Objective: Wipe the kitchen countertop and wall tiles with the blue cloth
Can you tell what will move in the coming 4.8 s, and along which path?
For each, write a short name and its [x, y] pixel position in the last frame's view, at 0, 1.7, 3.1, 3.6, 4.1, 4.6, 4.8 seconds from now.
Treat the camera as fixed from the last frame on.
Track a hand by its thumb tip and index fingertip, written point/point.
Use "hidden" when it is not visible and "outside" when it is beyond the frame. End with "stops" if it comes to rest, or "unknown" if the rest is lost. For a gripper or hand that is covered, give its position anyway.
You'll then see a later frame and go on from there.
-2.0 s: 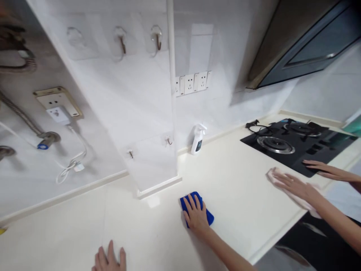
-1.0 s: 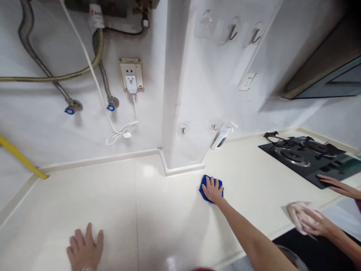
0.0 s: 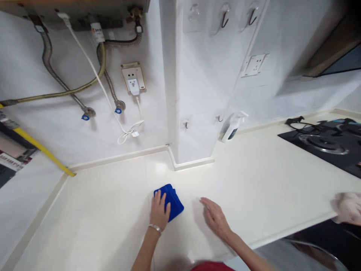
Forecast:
blue cloth: [169, 202] [161, 164] [218, 218] [274, 214] [212, 225] [223, 204] [236, 187]
left hand: [165, 204]/[162, 195] [168, 165]/[165, 158] [152, 200]/[144, 193] [148, 205]/[138, 197] [146, 206]/[136, 200] [143, 208]/[135, 201] [133, 212]/[125, 206]
right hand: [208, 211]/[202, 201] [232, 218]/[224, 203] [208, 224]/[205, 206] [267, 213]/[275, 201] [200, 232]/[205, 209] [219, 208]/[215, 193] [231, 187]/[234, 177]

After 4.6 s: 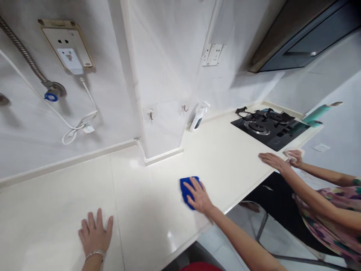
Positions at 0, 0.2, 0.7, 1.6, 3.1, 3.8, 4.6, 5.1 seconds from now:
blue cloth: [192, 192] [202, 174] [171, 169] [195, 183] [126, 176] [162, 240] [145, 252] outside
left hand: [109, 218]/[98, 211] [95, 227]/[84, 221] [92, 229]/[79, 224] [91, 231]/[79, 226] [94, 234]/[82, 229] [89, 238]/[81, 230] outside outside
right hand: [188, 197]/[185, 184] [198, 175]/[200, 165] [162, 173]/[167, 161] [191, 186]/[190, 174] [121, 182]/[122, 169] [167, 253]/[149, 240] [146, 263]/[127, 250] outside

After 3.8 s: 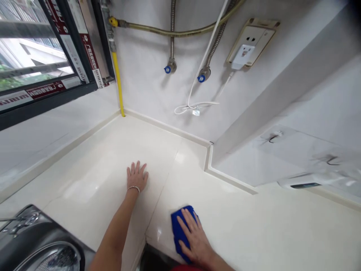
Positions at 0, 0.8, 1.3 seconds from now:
blue cloth: [186, 231] [170, 221] [117, 204]
left hand: [146, 174]/[145, 165] [90, 232]/[80, 219] outside
right hand: [182, 243]/[178, 219] [165, 228]/[162, 206] [109, 213]/[105, 196]

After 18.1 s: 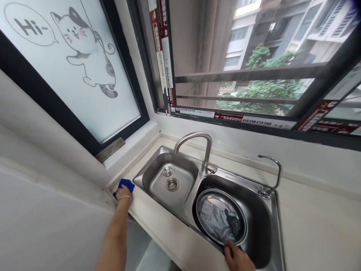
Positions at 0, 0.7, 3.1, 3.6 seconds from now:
blue cloth: [125, 189] [173, 228] [314, 253] [307, 203]
left hand: [130, 190]/[124, 187] [171, 244]/[174, 221] unknown
right hand: [227, 247]/[223, 246] [226, 245]/[221, 243] [281, 234]/[285, 217] [291, 194]/[289, 184]

